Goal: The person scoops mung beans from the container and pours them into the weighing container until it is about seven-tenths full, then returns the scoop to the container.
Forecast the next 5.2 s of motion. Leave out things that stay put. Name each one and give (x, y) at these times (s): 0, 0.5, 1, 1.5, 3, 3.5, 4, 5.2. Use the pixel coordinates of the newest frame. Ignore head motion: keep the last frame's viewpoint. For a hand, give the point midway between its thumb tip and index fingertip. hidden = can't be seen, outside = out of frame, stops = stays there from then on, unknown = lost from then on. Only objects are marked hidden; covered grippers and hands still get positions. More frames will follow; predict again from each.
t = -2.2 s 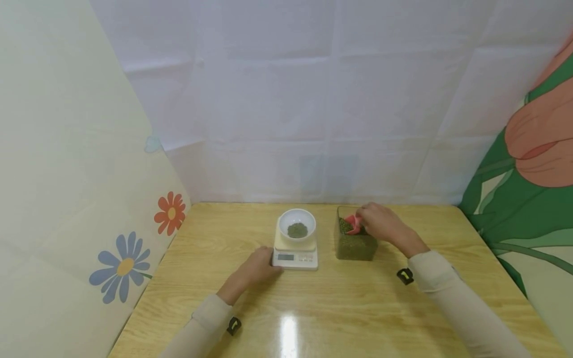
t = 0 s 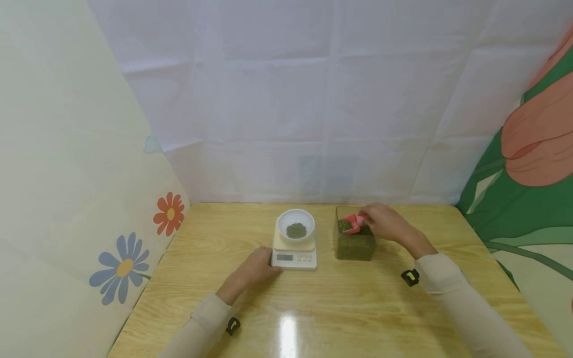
pink plastic scoop: (354, 223) (354, 221) (354, 222) (355, 221) (359, 216) (360, 215) (360, 213) (356, 209)
right hand: (363, 222) (364, 221) (365, 221) (366, 221) (375, 216) (375, 216) (376, 215) (371, 212)

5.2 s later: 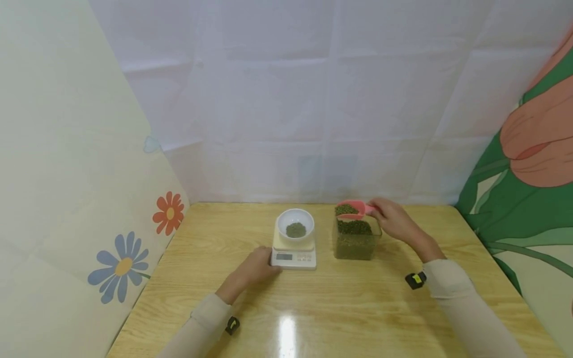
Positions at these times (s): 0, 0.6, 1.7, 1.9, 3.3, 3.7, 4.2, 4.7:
pink plastic scoop: (355, 209) (347, 208) (335, 209) (333, 209) (323, 211) (320, 211) stops
right hand: (371, 212) (363, 211) (350, 212) (348, 212) (336, 213) stops

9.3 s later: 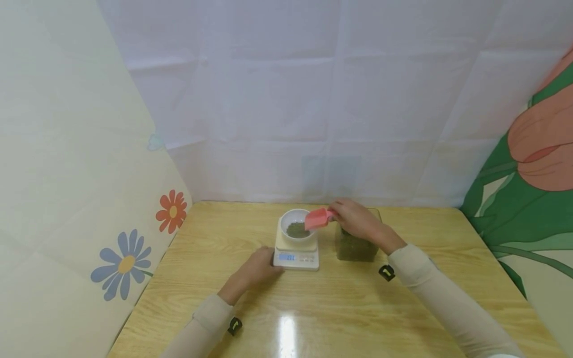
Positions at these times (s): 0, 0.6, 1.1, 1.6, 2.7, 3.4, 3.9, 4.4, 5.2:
pink plastic scoop: (319, 218) (323, 216) (330, 216) (336, 213) (358, 210) (365, 212) (367, 215) (367, 217) (365, 221)
right hand: (331, 218) (337, 216) (344, 214) (352, 213) (374, 212) (382, 214) (381, 216) (381, 217) (377, 221)

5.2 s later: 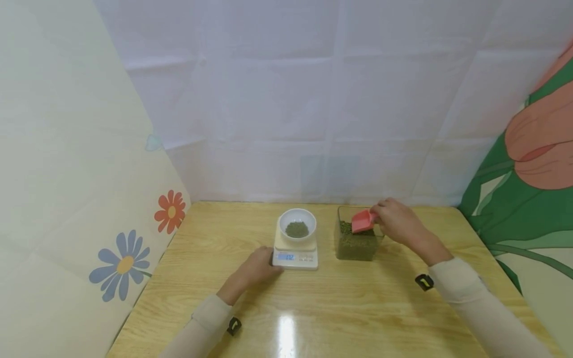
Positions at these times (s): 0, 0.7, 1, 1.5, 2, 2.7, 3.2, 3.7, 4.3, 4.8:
pink plastic scoop: (364, 220) (361, 222) (360, 223) (358, 223) (357, 223) (355, 223) stops
right hand: (376, 220) (373, 222) (372, 222) (370, 223) (368, 223) (365, 223) (365, 224) stops

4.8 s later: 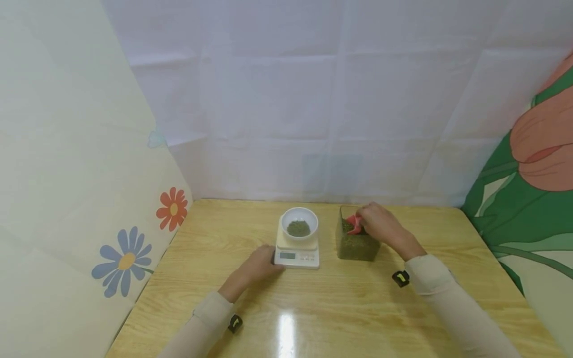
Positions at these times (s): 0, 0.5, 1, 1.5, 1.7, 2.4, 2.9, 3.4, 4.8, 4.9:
right hand: (363, 226) (363, 226) (364, 225) (365, 223) (366, 221) (365, 220) (366, 219) (368, 219) (375, 217) (375, 217)

